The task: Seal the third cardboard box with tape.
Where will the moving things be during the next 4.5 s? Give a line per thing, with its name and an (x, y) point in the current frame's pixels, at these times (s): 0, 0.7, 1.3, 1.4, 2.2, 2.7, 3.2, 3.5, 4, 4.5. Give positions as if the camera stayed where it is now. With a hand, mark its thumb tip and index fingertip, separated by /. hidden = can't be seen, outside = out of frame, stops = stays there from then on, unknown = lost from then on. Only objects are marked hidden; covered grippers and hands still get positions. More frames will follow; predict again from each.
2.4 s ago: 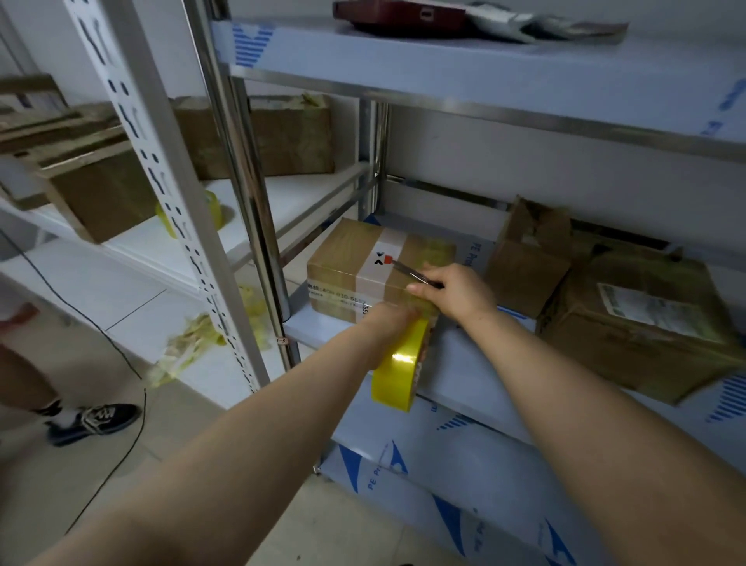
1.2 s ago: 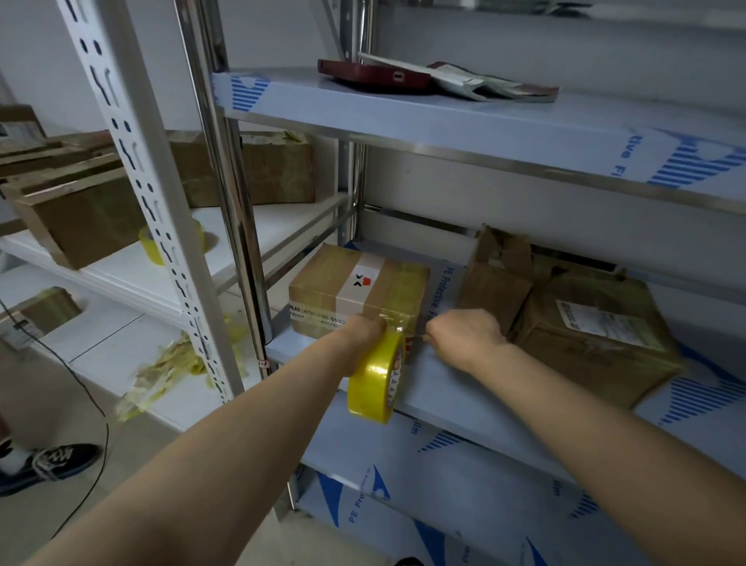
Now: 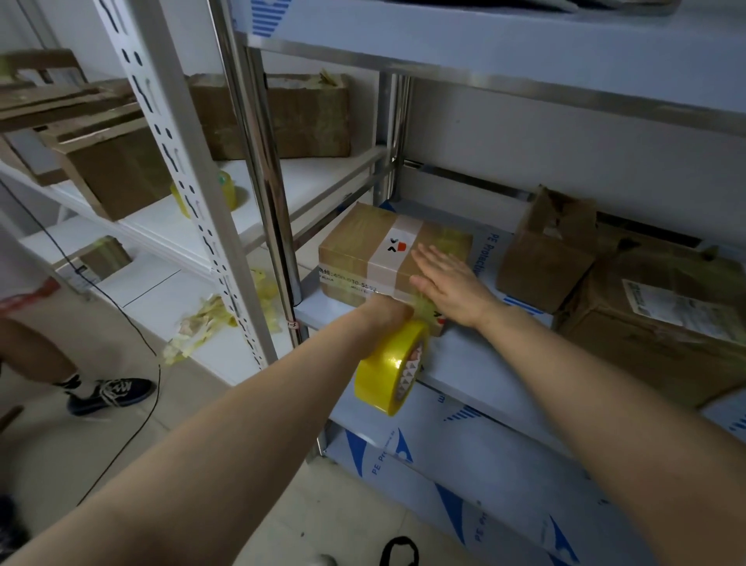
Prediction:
yellow tape roll: (392, 366) (379, 355) (387, 350) (390, 351) (452, 352) (453, 354) (455, 356) (454, 356) (481, 338) (687, 400)
left hand: (407, 306)/(403, 303) (396, 297)/(394, 291) (407, 296)/(408, 302) (408, 301)/(410, 302) (471, 313)/(473, 304) (465, 295)/(471, 306) (479, 308)/(483, 300) (471, 300)/(471, 308) (479, 289)/(497, 302) (645, 331)/(675, 367)
right hand: (411, 278)/(413, 246) (422, 294)/(416, 247) (421, 294)/(413, 252) (432, 279)/(412, 244) (485, 307)/(495, 296) (479, 309)/(480, 295) (482, 298)/(481, 298) (474, 306)/(477, 306) (465, 350)/(482, 341) (630, 419)/(655, 388)

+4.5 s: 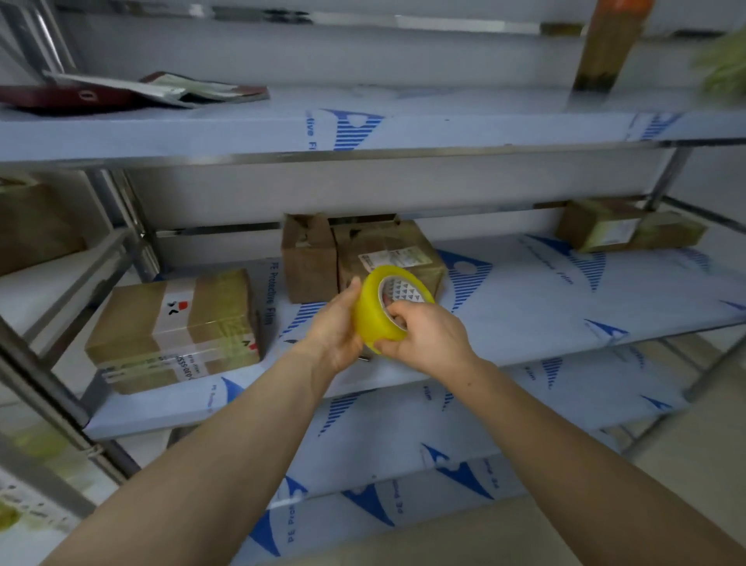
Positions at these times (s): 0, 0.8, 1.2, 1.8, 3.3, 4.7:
cardboard box with white logo band: (175, 329) (175, 329) (175, 329) (198, 325) (656, 366) (717, 252)
yellow tape roll: (393, 306) (530, 312) (475, 332) stops
left hand: (358, 279)/(386, 292) (479, 297)/(480, 301) (408, 312)/(420, 312) (147, 320)/(115, 312) (583, 345)/(600, 361) (699, 230)/(681, 246)
right hand: (373, 333)/(379, 308) (532, 333)/(522, 304) (483, 353)/(472, 337) (262, 306)/(269, 314) outside outside

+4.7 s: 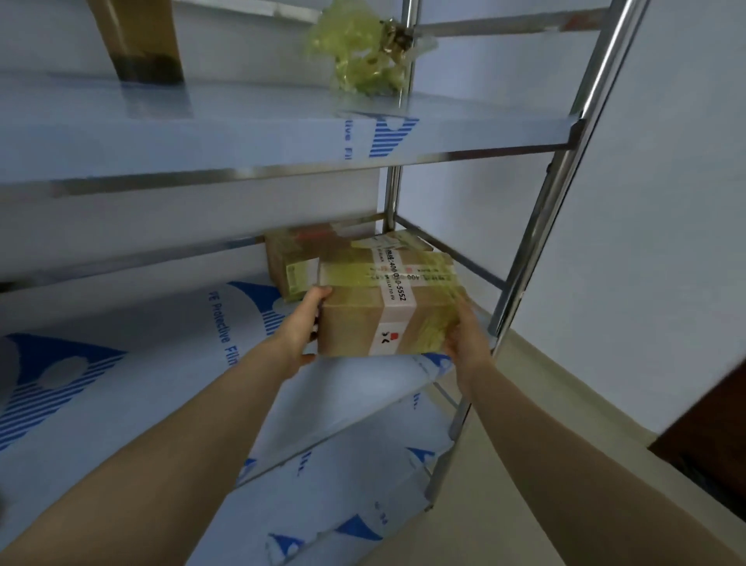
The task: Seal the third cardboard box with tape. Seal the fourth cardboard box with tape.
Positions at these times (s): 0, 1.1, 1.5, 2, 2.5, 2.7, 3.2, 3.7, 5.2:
cardboard box with white logo band: (387, 301) (430, 276) (422, 273) (426, 269) (432, 272) (432, 272) hidden hidden hidden
left hand: (330, 287)/(330, 304) (379, 275)/(372, 282) (373, 268)/(372, 280) (370, 269)/(378, 283) (395, 323)/(363, 327) (372, 384)/(336, 386) outside outside outside
right hand: (451, 294)/(435, 307) (467, 272)/(452, 282) (446, 284)/(443, 287) (442, 284)/(437, 283) (414, 324)/(407, 329) (388, 375)/(370, 374) outside outside outside

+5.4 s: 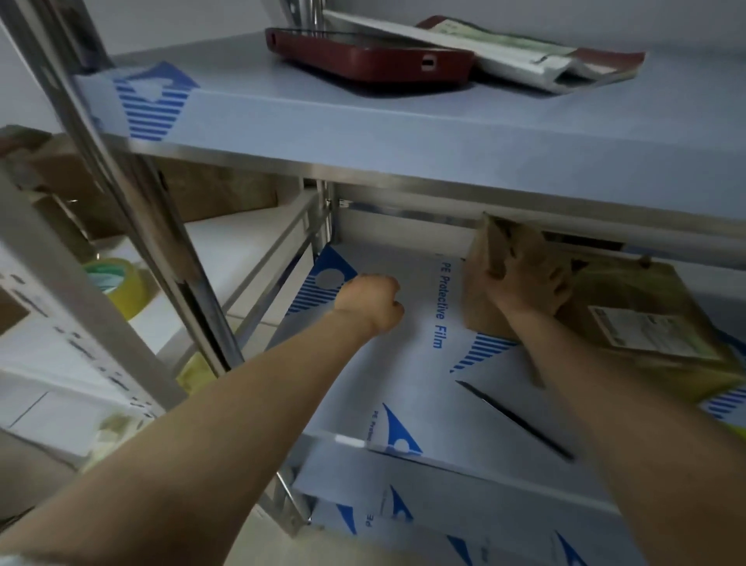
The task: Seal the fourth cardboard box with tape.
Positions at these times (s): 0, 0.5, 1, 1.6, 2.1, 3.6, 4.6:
small brown box with white and blue label: (504, 278) (432, 274) (408, 309) (413, 327) (438, 338) (440, 342) (407, 307)
left hand: (393, 299)/(386, 286) (343, 279)/(343, 290) (322, 249)/(339, 263) (329, 287)/(343, 295) (348, 290)/(362, 309) (369, 294)/(374, 285) (347, 291)/(355, 303)
right hand: (478, 268)/(534, 249) (493, 250)/(503, 263) (490, 307)/(480, 312) (510, 318)/(480, 315) (522, 347)/(468, 353) (551, 364)/(500, 361) (442, 352)/(483, 322)

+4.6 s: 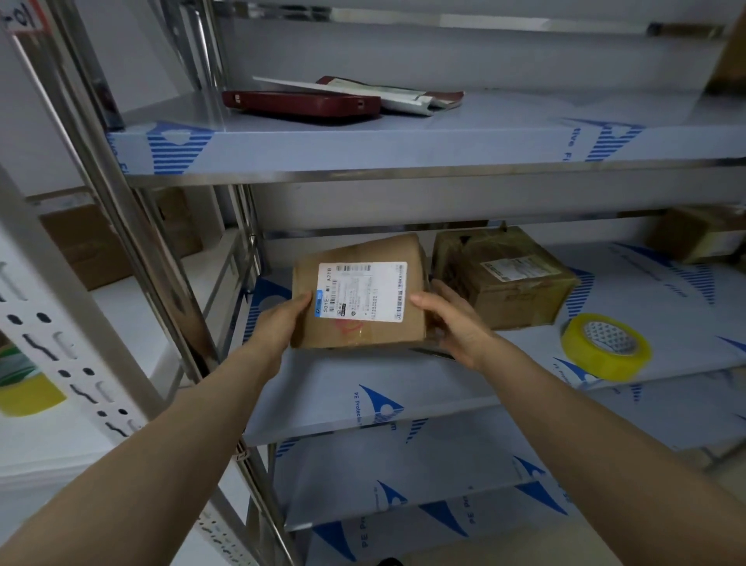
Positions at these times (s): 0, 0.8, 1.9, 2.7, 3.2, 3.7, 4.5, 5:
small brown box with white and blue label: (359, 293) (365, 287) (359, 324) (361, 324) (364, 331) (369, 332) (359, 332) (356, 333)
left hand: (310, 289)/(317, 300) (313, 276)/(319, 285) (328, 307)/(313, 300) (336, 330)/(310, 293) (336, 304)/(323, 283) (362, 307)/(356, 291) (385, 312)/(376, 304) (398, 312)/(373, 297)
right hand: (402, 301)/(418, 285) (448, 270)/(453, 253) (407, 337)/(408, 303) (390, 300)/(407, 298) (409, 306)/(431, 293) (421, 294)/(439, 290) (395, 340)/(411, 320) (411, 305)/(405, 296)

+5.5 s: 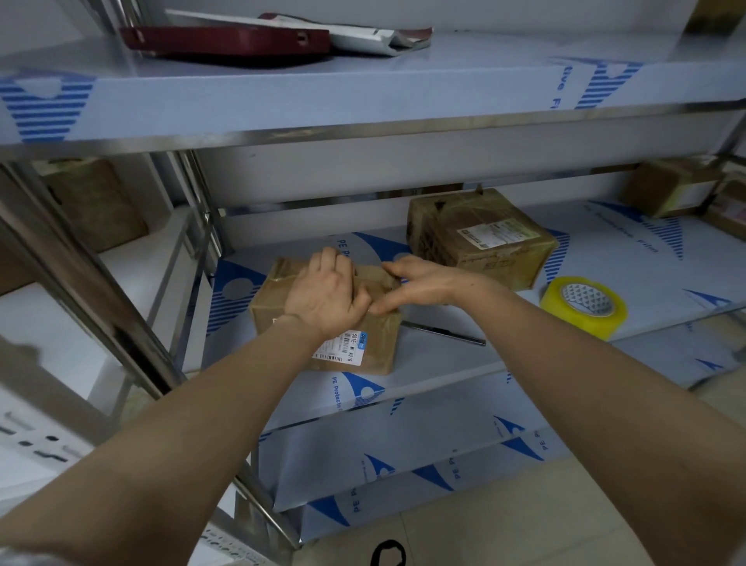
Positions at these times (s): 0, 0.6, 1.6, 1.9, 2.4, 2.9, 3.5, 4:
yellow tape roll: (584, 307) (584, 307) (595, 304) (594, 308) (547, 303) (508, 304) (488, 259) (442, 265)
left hand: (366, 282)/(340, 273) (381, 281)/(356, 257) (480, 295)/(468, 290) (478, 308)/(466, 303) (500, 295)/(490, 258) (495, 296)/(488, 268) (437, 195)/(426, 209) (331, 205)/(322, 211)
right hand: (368, 315)/(379, 285) (366, 331)/(387, 256) (572, 330)/(580, 295) (580, 335)/(583, 306) (536, 317)/(537, 298) (497, 316)/(498, 291) (473, 246)/(475, 256) (438, 241)/(426, 246)

